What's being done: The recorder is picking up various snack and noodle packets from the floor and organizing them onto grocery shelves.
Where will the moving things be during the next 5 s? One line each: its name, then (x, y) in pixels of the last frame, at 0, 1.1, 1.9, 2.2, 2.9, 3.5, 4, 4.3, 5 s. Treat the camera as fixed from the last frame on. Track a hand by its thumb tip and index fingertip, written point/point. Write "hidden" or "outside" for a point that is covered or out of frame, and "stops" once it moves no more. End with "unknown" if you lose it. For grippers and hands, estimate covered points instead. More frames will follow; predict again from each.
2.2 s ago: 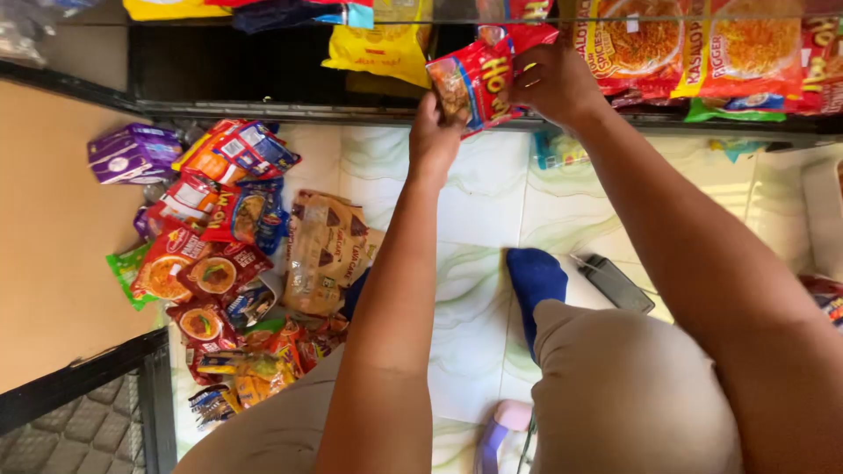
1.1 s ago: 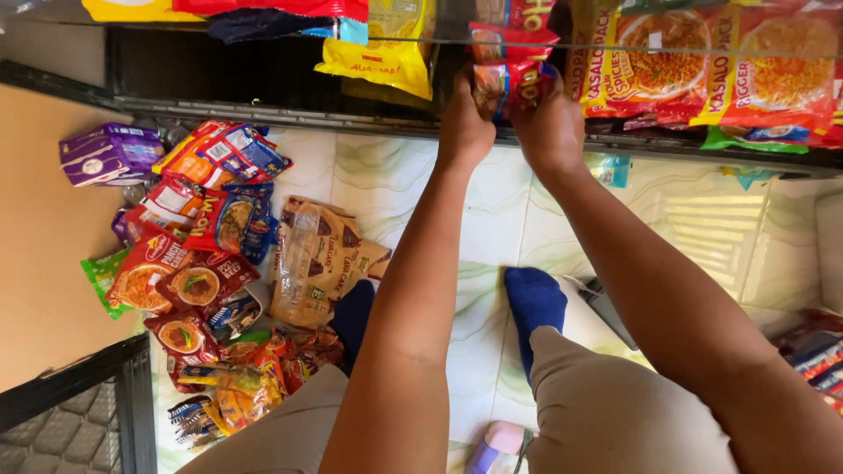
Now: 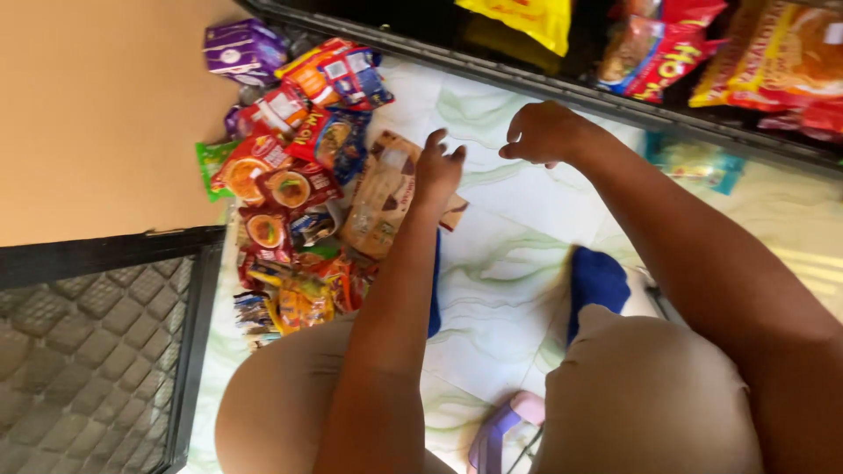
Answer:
red and blue Ho-Mi noodle packet: (655, 61) (655, 61) (655, 61) (655, 61) hidden hidden hidden hidden (588, 60)
red and blue Ho-Mi noodle packet: (329, 138) (358, 134) (523, 108) (599, 93) (624, 74) (618, 80) (599, 68) (599, 71) (671, 89)
left hand: (463, 148)/(441, 129) (357, 159)/(332, 131) (515, 115)/(506, 101) (573, 113)/(555, 84) (592, 90)/(578, 52) (589, 104)/(564, 35) (594, 79)/(568, 30) (596, 87)/(558, 29) (591, 85)/(549, 37)
right hand: (501, 156)/(513, 146) (369, 153)/(401, 143) (528, 114)/(537, 98) (603, 102)/(627, 102) (624, 104)/(651, 88) (606, 113)/(644, 81) (591, 106)/(624, 65) (597, 109)/(622, 83) (665, 123)/(690, 124)

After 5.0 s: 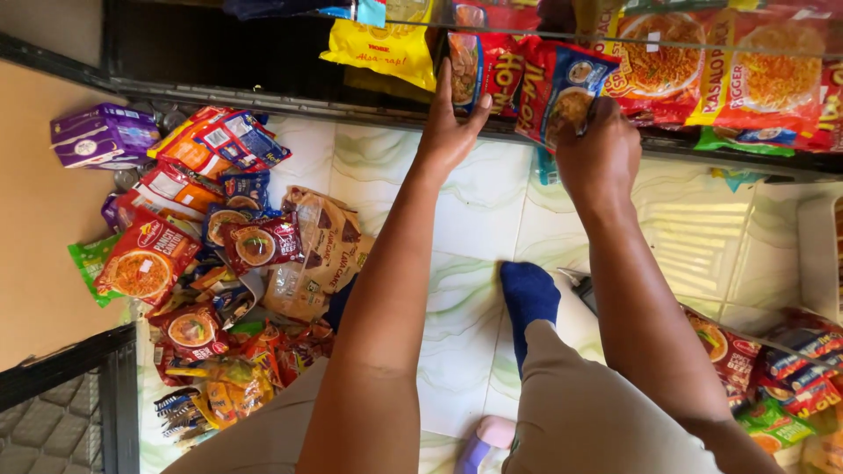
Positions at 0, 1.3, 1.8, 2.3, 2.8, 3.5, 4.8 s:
red and blue Ho-Mi noodle packet: (485, 72) (480, 66) (477, 60) (471, 59) (453, 46) (453, 46) (461, 33)
red and blue Ho-Mi noodle packet: (564, 92) (567, 73) (552, 44) (541, 23) (507, 64) (540, 36) (534, 29)
left hand: (493, 96)/(446, 54) (488, 87)/(439, 42) (486, 91)/(438, 43) (486, 91)/(434, 42) (484, 112)/(469, 48) (524, 84)/(519, 39) (469, 113)/(475, 53)
right hand: (567, 122)/(590, 119) (546, 97)/(592, 88) (533, 97)/(587, 50) (527, 95)/(549, 40) (482, 138)/(493, 94) (508, 111)/(533, 68) (512, 105)/(509, 38)

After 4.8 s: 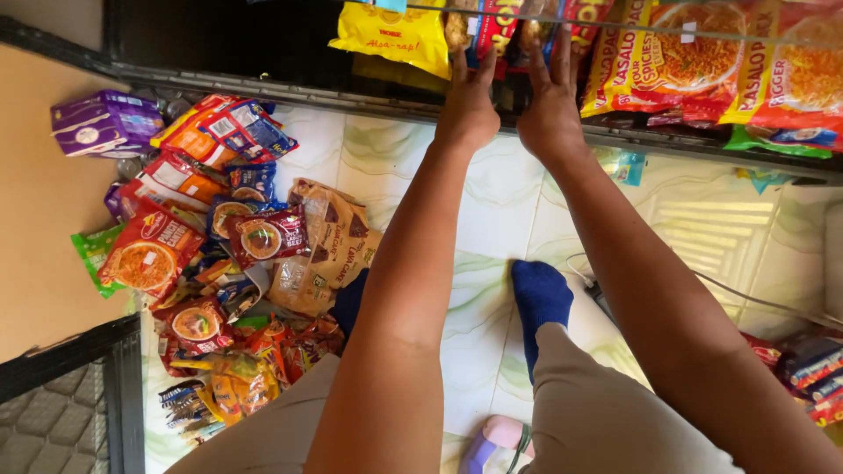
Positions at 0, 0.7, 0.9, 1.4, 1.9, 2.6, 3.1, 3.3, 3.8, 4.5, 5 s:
red and blue Ho-Mi noodle packet: (479, 26) (496, 42) stops
red and blue Ho-Mi noodle packet: (558, 24) (577, 35) stops
dark red spicy beef noodle packet: (267, 236) (267, 236) (279, 236) (269, 242) (285, 209) (380, 365) (401, 373) (423, 382) (413, 314) (365, 311) (382, 320)
left hand: (484, 110)/(492, 46) (378, 193)/(361, 175) (309, 218)/(277, 223) (288, 231)/(267, 233) (312, 196)/(297, 187) (387, 249)/(354, 241) (390, 275)/(358, 247) (409, 258)/(377, 249) (397, 244)/(363, 217) (333, 203)/(328, 193) (342, 202)/(337, 191)
right hand: (529, 103)/(530, 32) (426, 192)/(414, 167) (386, 205)/(369, 185) (344, 236)/(327, 227) (325, 210)/(344, 152) (397, 224)/(379, 199) (410, 193)/(391, 180) (424, 174)/(400, 163) (401, 188)/(387, 177) (398, 218)/(381, 186) (405, 171)/(401, 168)

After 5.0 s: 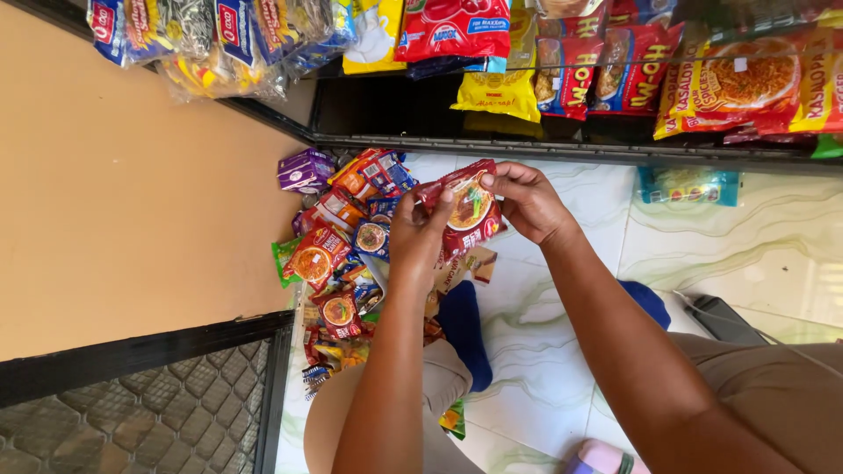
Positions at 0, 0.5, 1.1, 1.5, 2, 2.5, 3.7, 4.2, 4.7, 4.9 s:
dark red spicy beef noodle packet: (462, 209) (474, 208) (474, 211) (473, 212) (488, 221) (460, 177) (494, 185) (586, 98) stops
left hand: (444, 192)/(442, 191) (474, 210)/(468, 203) (469, 207)/(456, 191) (462, 202)/(458, 205) (488, 239)/(462, 214) (461, 205)/(457, 203) (486, 208)/(477, 213) (564, 135)/(558, 105) (567, 143)/(550, 104) (573, 133)/(555, 97)
right hand: (488, 178)/(486, 175) (495, 168)/(488, 167) (494, 176)/(488, 173) (486, 178)/(479, 173) (495, 177)/(497, 173) (491, 181)/(487, 180) (511, 202)/(504, 187) (602, 112)/(608, 96) (589, 113)/(601, 100) (592, 110)/(601, 104)

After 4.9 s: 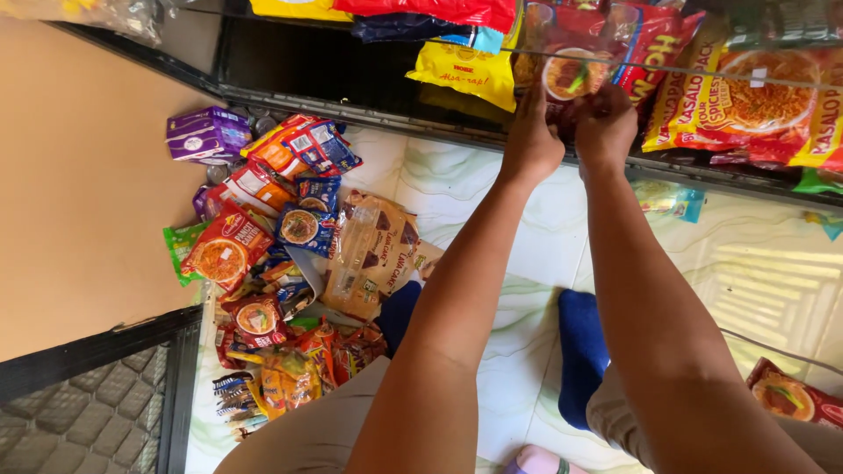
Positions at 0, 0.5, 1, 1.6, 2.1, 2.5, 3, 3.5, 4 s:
dark red spicy beef noodle packet: (574, 82) (558, 77) (561, 101) stops
blue beef noodle packet: (304, 228) (304, 228) (304, 228) (307, 243) (312, 227) (381, 219) (476, 223) (500, 239) (484, 233)
left hand: (554, 126)/(539, 78) (538, 135)/(525, 84) (423, 184)/(416, 161) (326, 248)/(304, 230) (325, 241)/(299, 233) (376, 227)/(357, 196) (475, 211)/(465, 204) (499, 235)/(490, 215) (452, 203)/(462, 214)
right hand: (580, 101)/(592, 94) (553, 106)/(562, 85) (440, 147)/(435, 139) (359, 251)/(337, 219) (331, 253)/(325, 209) (389, 227)/(400, 199) (501, 212)/(495, 196) (524, 219)/(521, 205) (515, 202)/(514, 200)

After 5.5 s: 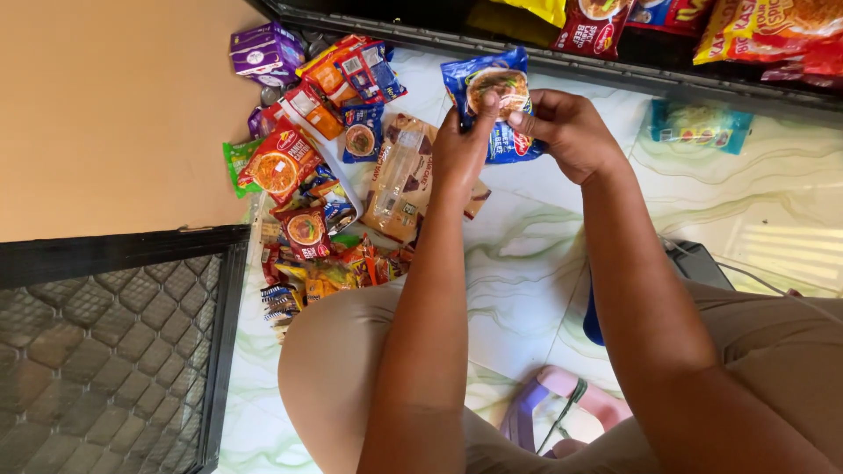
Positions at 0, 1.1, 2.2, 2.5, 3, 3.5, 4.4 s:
blue beef noodle packet: (495, 107) (526, 99) (532, 123) (527, 129) (533, 132) (512, 129) (601, 61)
left hand: (493, 98)/(487, 102) (516, 138)/(492, 96) (516, 130)/(507, 112) (510, 127)/(492, 116) (488, 115)/(487, 115) (499, 111)/(497, 107) (567, 84)/(556, 72)
right hand: (511, 117)/(506, 104) (543, 110)/(539, 100) (554, 98)/(552, 92) (553, 112)/(554, 98) (576, 94)/(567, 98) (541, 140)/(541, 94) (618, 59)/(629, 61)

